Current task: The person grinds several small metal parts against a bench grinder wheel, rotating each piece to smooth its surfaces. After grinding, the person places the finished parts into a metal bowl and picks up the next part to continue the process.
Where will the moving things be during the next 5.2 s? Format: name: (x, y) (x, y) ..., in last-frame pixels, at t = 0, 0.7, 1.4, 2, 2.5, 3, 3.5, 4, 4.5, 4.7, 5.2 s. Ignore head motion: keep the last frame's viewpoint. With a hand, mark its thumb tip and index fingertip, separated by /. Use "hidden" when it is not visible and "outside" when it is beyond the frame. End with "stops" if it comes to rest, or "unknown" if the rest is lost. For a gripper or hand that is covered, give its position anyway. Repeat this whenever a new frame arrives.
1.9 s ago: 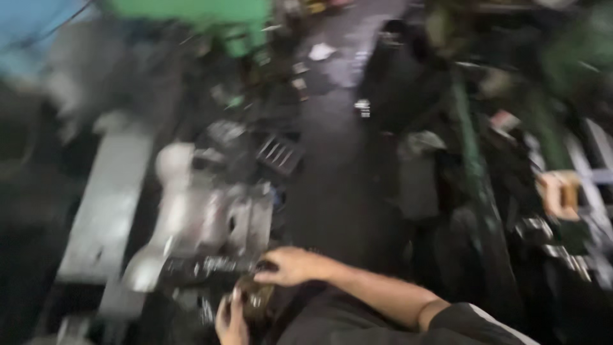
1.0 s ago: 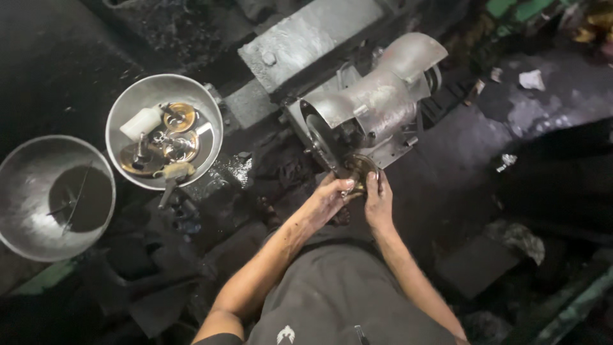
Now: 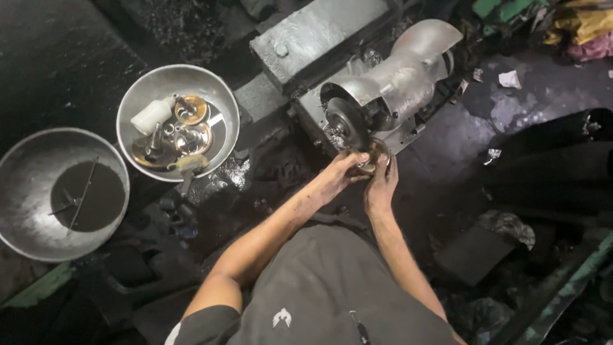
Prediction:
metal disc with shaft: (370, 158) (349, 158) (343, 153) (345, 153) (341, 160) (339, 153) (339, 159) stops
left hand: (365, 155)/(372, 153) (339, 145)/(353, 151) (333, 137)/(350, 148) (334, 136)/(352, 148) (327, 140)/(345, 149) (323, 134)/(345, 147) (323, 147)/(339, 157) (334, 140)/(350, 155) (335, 149)/(349, 159) (330, 140)/(348, 154) (328, 147)/(346, 159)
right hand: (385, 155)/(378, 144) (358, 156)/(361, 143) (352, 161)/(355, 147) (350, 158)/(352, 146) (346, 162)/(348, 149) (346, 156)/(346, 143) (343, 161)/(345, 147) (356, 164)/(357, 144) (354, 167)/(357, 146) (352, 161)/(353, 139) (351, 164)/(351, 143)

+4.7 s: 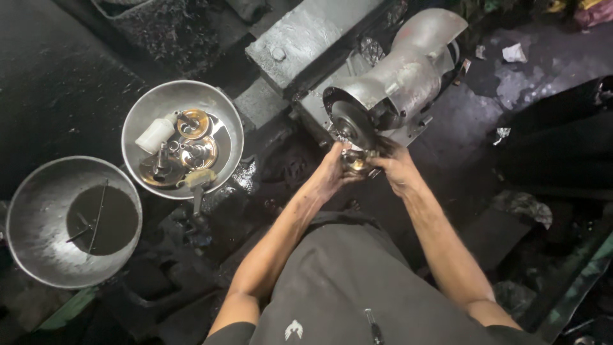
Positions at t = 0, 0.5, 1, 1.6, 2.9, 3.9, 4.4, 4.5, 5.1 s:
metal disc with shaft: (359, 159) (357, 162) (355, 160) (360, 164) (377, 159) (359, 162) (366, 160) (361, 159) (366, 157)
left hand: (345, 143)/(363, 155) (343, 150)/(362, 160) (342, 146)/(359, 156) (350, 154)/(365, 163) (362, 154)/(373, 159) (345, 162)/(358, 165) (354, 148)/(369, 147) (347, 146)/(363, 147) (356, 147)/(367, 154)
right hand: (368, 162)/(367, 139) (367, 166)/(365, 143) (364, 159)/(362, 137) (371, 168)/(370, 142) (377, 171)/(378, 148) (362, 171)/(363, 148) (377, 165)/(379, 141) stops

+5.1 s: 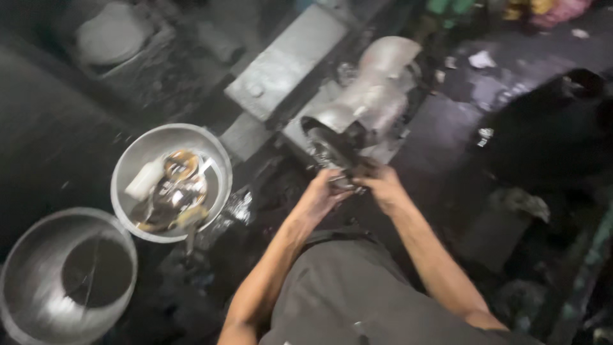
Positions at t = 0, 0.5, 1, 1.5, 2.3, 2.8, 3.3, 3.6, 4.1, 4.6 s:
metal disc with shaft: (348, 176) (353, 191) (352, 177) (355, 182) (358, 184) (343, 179) (344, 174) (350, 180) (343, 181) (344, 177)
left hand: (336, 168)/(348, 173) (347, 196)/(350, 182) (337, 166)/(356, 169) (344, 175)/(360, 177) (345, 184)/(358, 181) (326, 169)/(348, 171) (328, 163)/(351, 166) (332, 171)/(354, 175) (326, 169)/(353, 176) (325, 169)/(355, 173)
right hand: (355, 181)/(355, 158) (361, 206)/(357, 188) (358, 178)/(354, 169) (360, 186)/(357, 172) (365, 184)/(362, 173) (347, 182)/(345, 169) (352, 180)/(353, 157) (356, 188)/(355, 168) (351, 186)/(353, 164) (353, 181)/(349, 160)

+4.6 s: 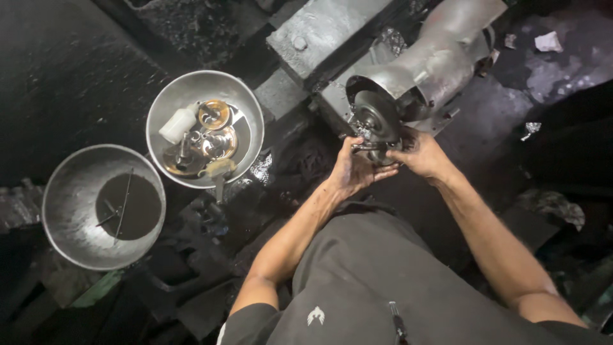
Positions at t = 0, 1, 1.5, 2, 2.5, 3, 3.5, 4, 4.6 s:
metal disc with shaft: (378, 149) (388, 160) (381, 155) (392, 158) (386, 168) (375, 154) (372, 148) (376, 152) (394, 153)
left hand: (360, 138)/(391, 147) (375, 157)/(390, 160) (368, 159)/(383, 159) (384, 161)/(388, 153) (375, 173)/(375, 162) (358, 142)/(380, 149) (346, 133)/(374, 141) (347, 144)/(378, 143) (361, 149)/(390, 148)
right hand: (388, 155)/(387, 132) (395, 163)/(399, 142) (388, 157)/(389, 143) (400, 156)/(397, 146) (393, 166)/(392, 155) (383, 154)/(385, 138) (381, 155)/(385, 135) (385, 156)/(393, 137) (399, 162)/(407, 144)

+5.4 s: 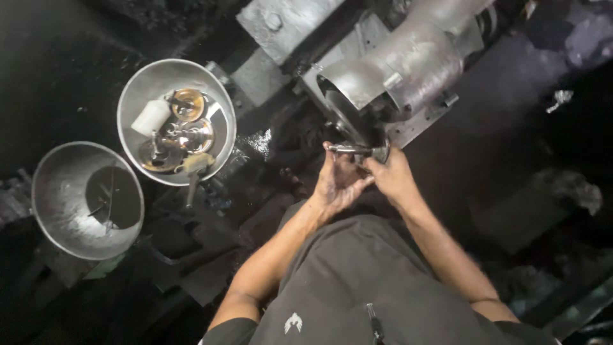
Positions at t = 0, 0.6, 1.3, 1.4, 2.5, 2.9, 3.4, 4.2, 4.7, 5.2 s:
metal disc with shaft: (370, 150) (377, 144) (375, 153) (367, 149) (399, 164) (367, 142) (407, 155) (372, 144) (409, 160) (370, 146)
left hand: (324, 147)/(363, 144) (336, 143)/(382, 141) (333, 153)/(371, 146) (323, 148)/(364, 144) (354, 166)/(388, 148) (320, 142)/(365, 138) (363, 153)/(398, 149) (331, 140)/(376, 142) (359, 161)/(403, 151) (327, 143)/(364, 140)
right hand: (365, 160)/(362, 148) (378, 160)/(384, 136) (373, 163)/(386, 132) (367, 159)/(376, 129) (396, 179)/(410, 145) (365, 151)/(376, 125) (397, 164)/(413, 137) (373, 154)/(382, 128) (397, 179)/(434, 147) (368, 157)/(377, 140)

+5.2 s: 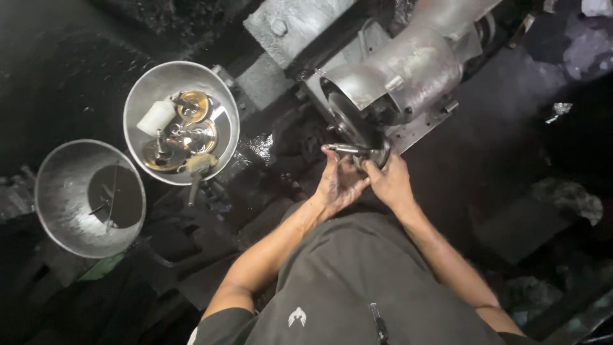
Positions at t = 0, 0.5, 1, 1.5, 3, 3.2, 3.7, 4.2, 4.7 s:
metal disc with shaft: (369, 151) (383, 152) (396, 168) (370, 147) (411, 167) (419, 175) (362, 148) (404, 159) (382, 171)
left hand: (325, 148)/(363, 145) (345, 142)/(387, 150) (351, 160)/(387, 162) (330, 140)/(371, 137) (371, 157)/(405, 161) (377, 168)/(417, 162) (322, 145)/(363, 141) (369, 150)/(402, 152) (388, 168)/(398, 171)
right hand: (367, 163)/(376, 146) (380, 166)/(399, 142) (382, 181)/(401, 149) (367, 155)/(376, 133) (401, 177)/(410, 158) (413, 191)/(446, 164) (363, 157)/(374, 127) (397, 171)/(418, 143) (370, 169)/(377, 154)

